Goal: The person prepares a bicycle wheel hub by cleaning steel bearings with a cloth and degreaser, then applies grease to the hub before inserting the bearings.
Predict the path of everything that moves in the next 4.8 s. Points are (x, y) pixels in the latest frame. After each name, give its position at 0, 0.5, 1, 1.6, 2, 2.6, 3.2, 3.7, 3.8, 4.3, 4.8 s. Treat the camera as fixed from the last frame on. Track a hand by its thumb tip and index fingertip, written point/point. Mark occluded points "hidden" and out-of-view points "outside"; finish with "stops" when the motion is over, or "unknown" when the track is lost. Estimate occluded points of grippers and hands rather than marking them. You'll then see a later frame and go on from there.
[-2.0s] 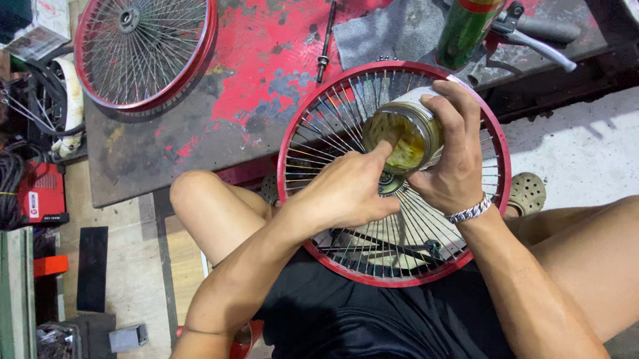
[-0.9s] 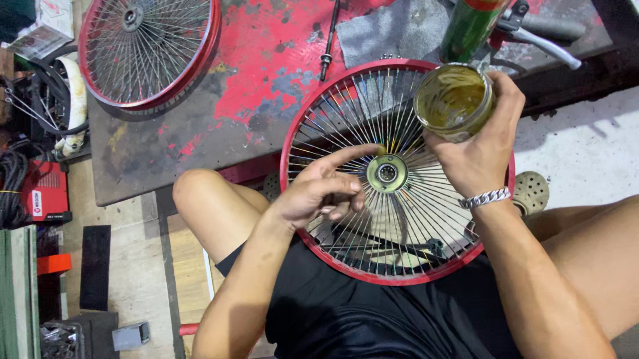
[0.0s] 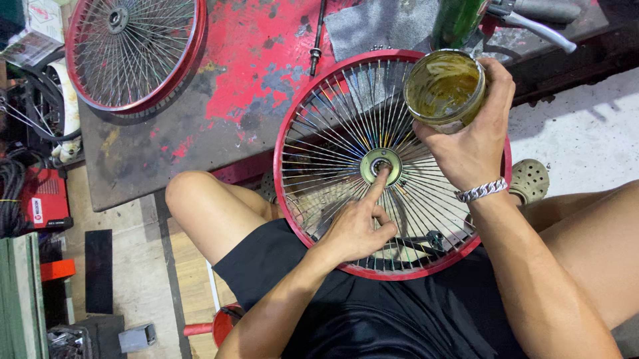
left hand: (389, 228)/(380, 165) (373, 221)/(378, 169) (377, 214)/(381, 168) (354, 197)/(378, 159) (347, 181)/(381, 161) (361, 187)/(381, 164) (360, 182)/(375, 165) (358, 190)/(387, 160) (359, 188)/(386, 158) (368, 205)/(374, 163) (401, 209)/(379, 165)

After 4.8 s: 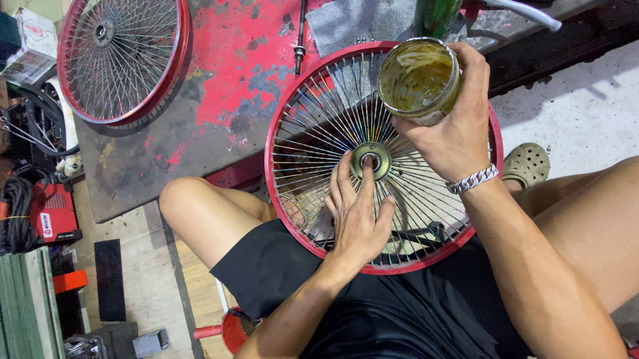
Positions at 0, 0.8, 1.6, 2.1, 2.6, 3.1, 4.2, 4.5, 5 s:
glass jar of yellow grease: (420, 81) (422, 80) (418, 82) (404, 100) (398, 102) (396, 103) (405, 91) stops
left hand: (393, 202)/(367, 159) (363, 195)/(364, 168) (343, 184)/(358, 163) (360, 173)/(380, 129) (326, 167)/(354, 127) (325, 166)/(346, 122) (392, 194)/(375, 158) (386, 194)/(380, 164) (365, 180)/(368, 157)
right hand: (399, 118)/(452, 54) (400, 117)/(455, 52) (398, 118)/(449, 54) (387, 128)/(431, 62) (384, 131)/(421, 60) (390, 136)/(411, 62) (398, 130)/(424, 54) stops

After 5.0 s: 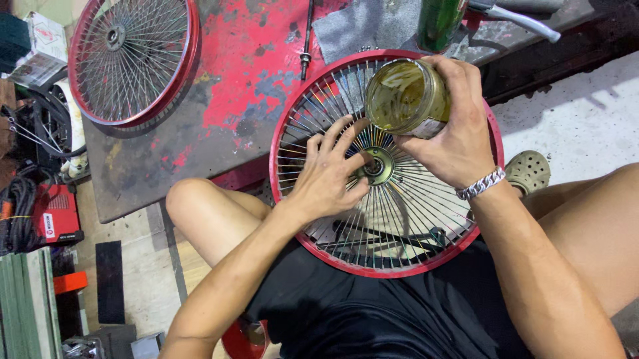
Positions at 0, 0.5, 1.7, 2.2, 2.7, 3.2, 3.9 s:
glass jar of yellow grease: (407, 98) (405, 98) (401, 109) (407, 104) (400, 108) (406, 108) (433, 77)
left hand: (366, 183)/(369, 161) (359, 189)/(368, 168) (350, 181)/(372, 133) (343, 187)/(361, 150) (320, 161)/(367, 149) (311, 172)/(343, 150) (346, 194)/(354, 151)
right hand: (397, 136)/(428, 60) (399, 136)/(426, 62) (396, 147)/(414, 70) (391, 144)/(422, 65) (378, 138)/(414, 79) (384, 135)/(421, 81) (392, 125)/(455, 48)

